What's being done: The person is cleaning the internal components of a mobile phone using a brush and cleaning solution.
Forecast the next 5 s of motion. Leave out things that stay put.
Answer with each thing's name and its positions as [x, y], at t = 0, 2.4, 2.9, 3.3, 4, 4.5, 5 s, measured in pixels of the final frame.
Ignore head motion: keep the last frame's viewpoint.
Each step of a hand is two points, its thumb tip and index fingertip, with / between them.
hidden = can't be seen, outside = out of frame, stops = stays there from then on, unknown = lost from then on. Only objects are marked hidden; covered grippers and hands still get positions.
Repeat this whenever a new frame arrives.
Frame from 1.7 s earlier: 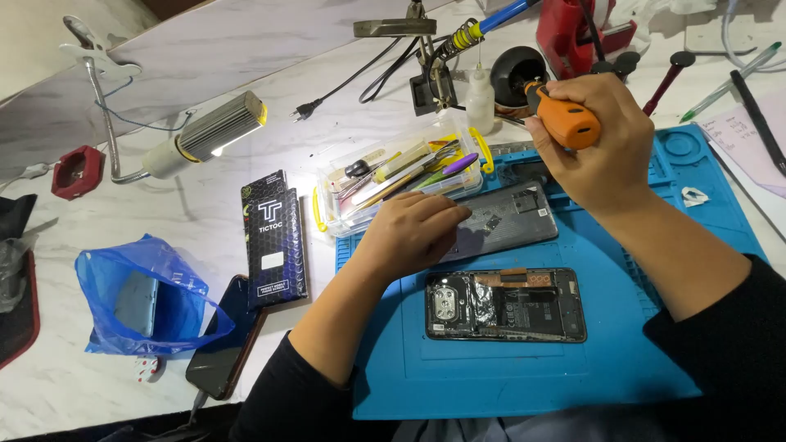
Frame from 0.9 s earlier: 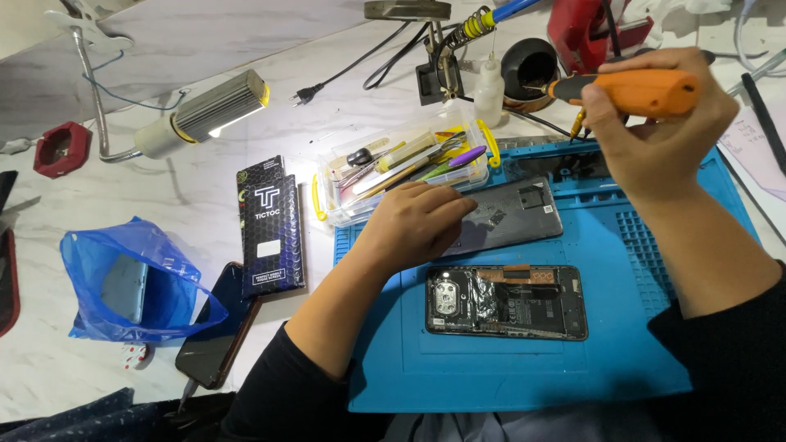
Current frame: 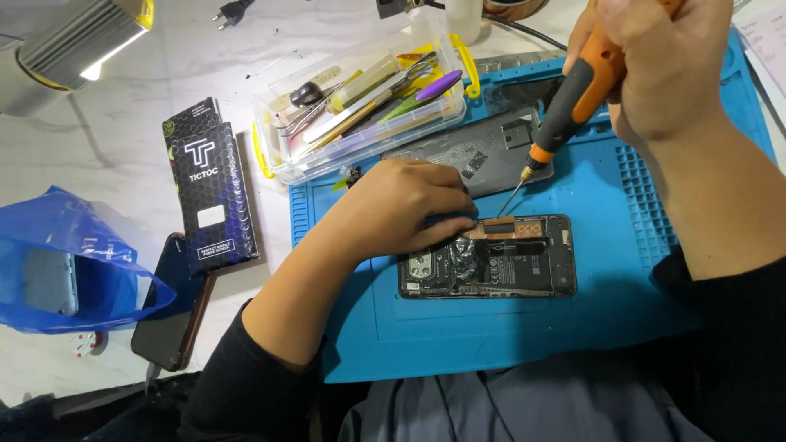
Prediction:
left hand: [470, 221]/[470, 212] [473, 234]/[499, 231] [474, 235]/[498, 229] [474, 235]/[498, 229] [479, 225]/[469, 225] [478, 221]/[463, 222] [478, 219]/[460, 218]

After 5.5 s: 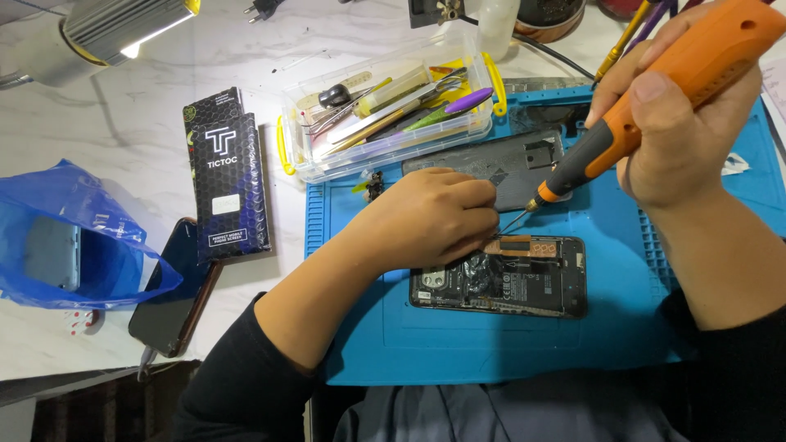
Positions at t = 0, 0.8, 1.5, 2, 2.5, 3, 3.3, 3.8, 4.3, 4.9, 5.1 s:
right hand: [631, 80]/[641, 55] [630, 83]/[642, 51] [627, 90]/[641, 58] [632, 95]/[641, 61] [634, 94]/[642, 60] [632, 95]/[642, 59] [632, 94]/[642, 59] [633, 93]/[643, 58] [631, 95]/[642, 60] [609, 102]/[624, 67] [580, 128]/[622, 72]

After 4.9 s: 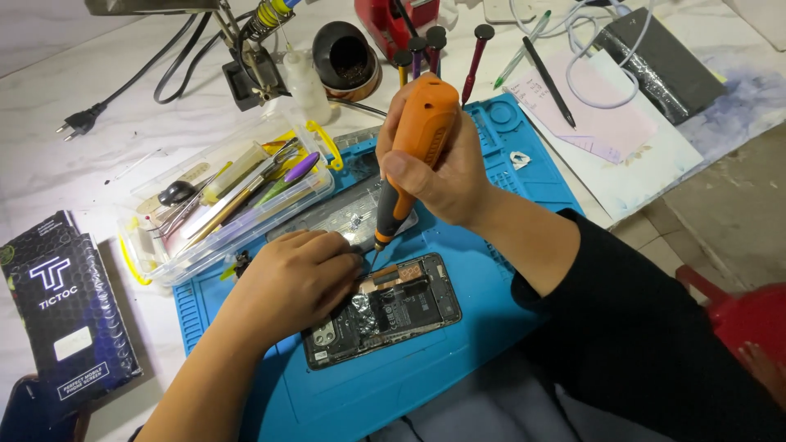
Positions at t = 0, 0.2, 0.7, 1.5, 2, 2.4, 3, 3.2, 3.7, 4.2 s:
orange and black rotary tool: [409, 163] [406, 164] [343, 192] [365, 180] [553, 252] [529, 282] [317, 158] [316, 164] [335, 195] [355, 318]
left hand: [359, 273]/[349, 273] [358, 272]/[349, 272] [357, 269]/[345, 275] [358, 261]/[346, 277] [335, 251]/[349, 244] [416, 381]/[434, 280] [411, 330]/[440, 255] [406, 322]/[438, 251] [304, 248]/[311, 212] [288, 142]/[265, 68]
right hand: [379, 160]/[385, 130] [370, 182]/[382, 135] [388, 168]/[400, 132] [410, 138]/[416, 105] [571, 255]/[552, 205] [512, 271]/[525, 254] [354, 119]/[357, 99] [355, 136]/[356, 114] [364, 170]/[393, 142] [383, 252]/[395, 248]

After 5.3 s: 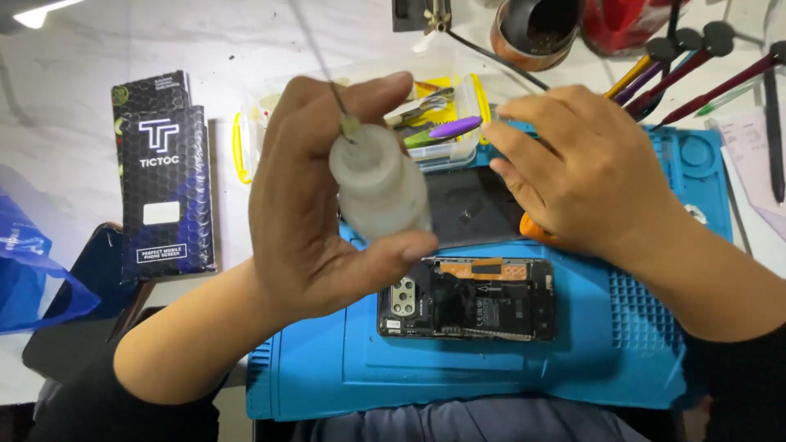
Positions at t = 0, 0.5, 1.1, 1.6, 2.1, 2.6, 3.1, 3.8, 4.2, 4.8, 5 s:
orange and black rotary tool: [553, 231] [457, 253] [457, 253] [538, 212] [553, 226] stops
translucent squeeze bottle with needle tip: [381, 187] [348, 191] [375, 270] [369, 199] [391, 191] [383, 182] [378, 183] [503, 62] [525, 74] [513, 75] [513, 75]
purple and green toothbrush: [432, 135] [431, 128] [624, 246] [565, 237] [528, 252] [530, 249] [526, 251] [528, 262] [536, 265] [495, 275] [469, 294]
left hand: [423, 243]/[386, 108] [375, 232]/[363, 142] [392, 245]/[405, 269] [372, 215]/[389, 184] [380, 172]/[423, 184] [395, 166]/[404, 182] [392, 165]/[397, 183] [517, 98]/[527, 14] [516, 106]/[551, 13] [381, 232]/[398, 226] [360, 240]/[369, 236]
right hand: [494, 147]/[491, 129] [447, 116]/[431, 106] [622, 273]/[605, 251] [595, 262]/[599, 233] [570, 266]/[565, 252] [573, 262]/[572, 250] [571, 261]/[565, 252] [575, 265]/[561, 256] [579, 268]/[562, 258] [557, 288]/[532, 268] [536, 303]/[498, 288]

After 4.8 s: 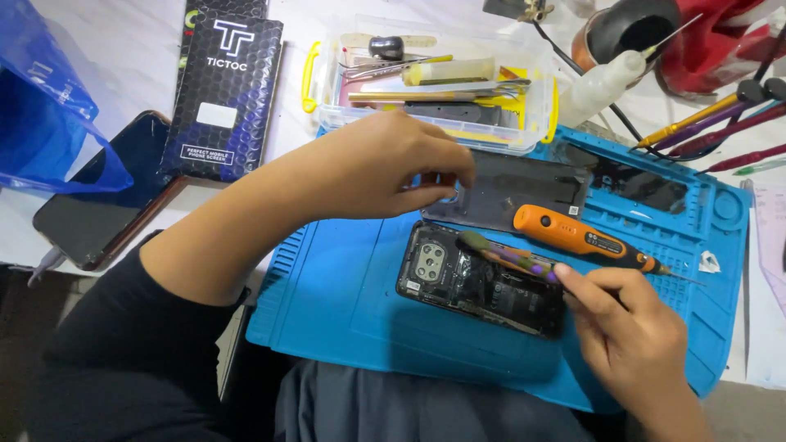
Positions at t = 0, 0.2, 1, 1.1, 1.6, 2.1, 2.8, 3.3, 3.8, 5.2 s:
purple and green toothbrush: [531, 265] [504, 277] [464, 262] [470, 256] [470, 271] [463, 289] [487, 266] [465, 298] [466, 314] [526, 296]
left hand: [443, 192]/[462, 190] [411, 197]/[420, 197] [407, 181]/[412, 198] [411, 181]/[411, 198] [401, 196]/[428, 203] [398, 214]/[426, 214] [406, 188]/[429, 210] [405, 247]/[425, 216] [408, 259]/[427, 218] [406, 259]/[427, 219]
right hand: [579, 295]/[564, 269] [554, 304]/[529, 278] [514, 288]/[482, 260] [520, 277]/[489, 256] [534, 293]/[490, 272] [539, 306]/[481, 286] [558, 290]/[505, 269] [535, 312]/[484, 299] [530, 321]/[484, 309] [600, 316]/[544, 291]

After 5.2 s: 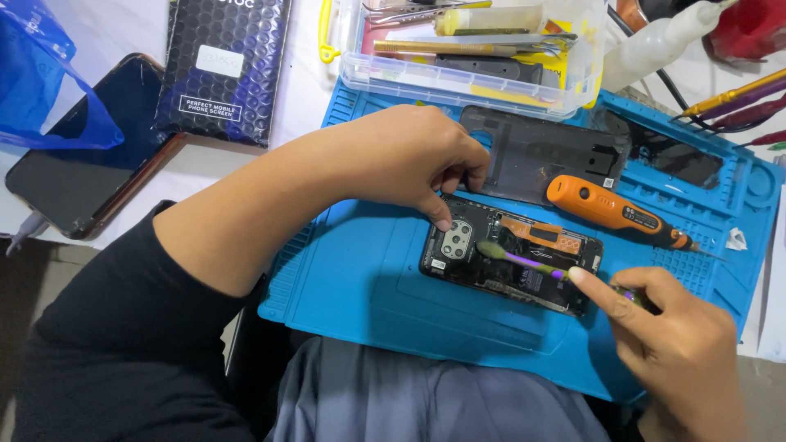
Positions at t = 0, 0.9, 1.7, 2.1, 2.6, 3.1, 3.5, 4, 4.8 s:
purple and green toothbrush: [558, 274] [565, 241] [538, 228] [585, 246] [555, 278] [581, 264] [556, 272] [567, 292] [611, 297]
left hand: [439, 234]/[463, 191] [441, 235]/[464, 190] [443, 236]/[468, 190] [441, 235]/[464, 190] [441, 233]/[468, 190] [444, 233]/[473, 189] [446, 234]/[473, 190] [491, 232]/[496, 197] [508, 266]/[525, 245]
right hand: [635, 296]/[580, 270] [606, 264]/[589, 247] [590, 247]/[563, 221] [632, 275]/[610, 244] [626, 301]/[579, 277] [624, 285]/[608, 264] [618, 297]/[584, 269] [632, 314]/[591, 290] [659, 322]/[629, 294]

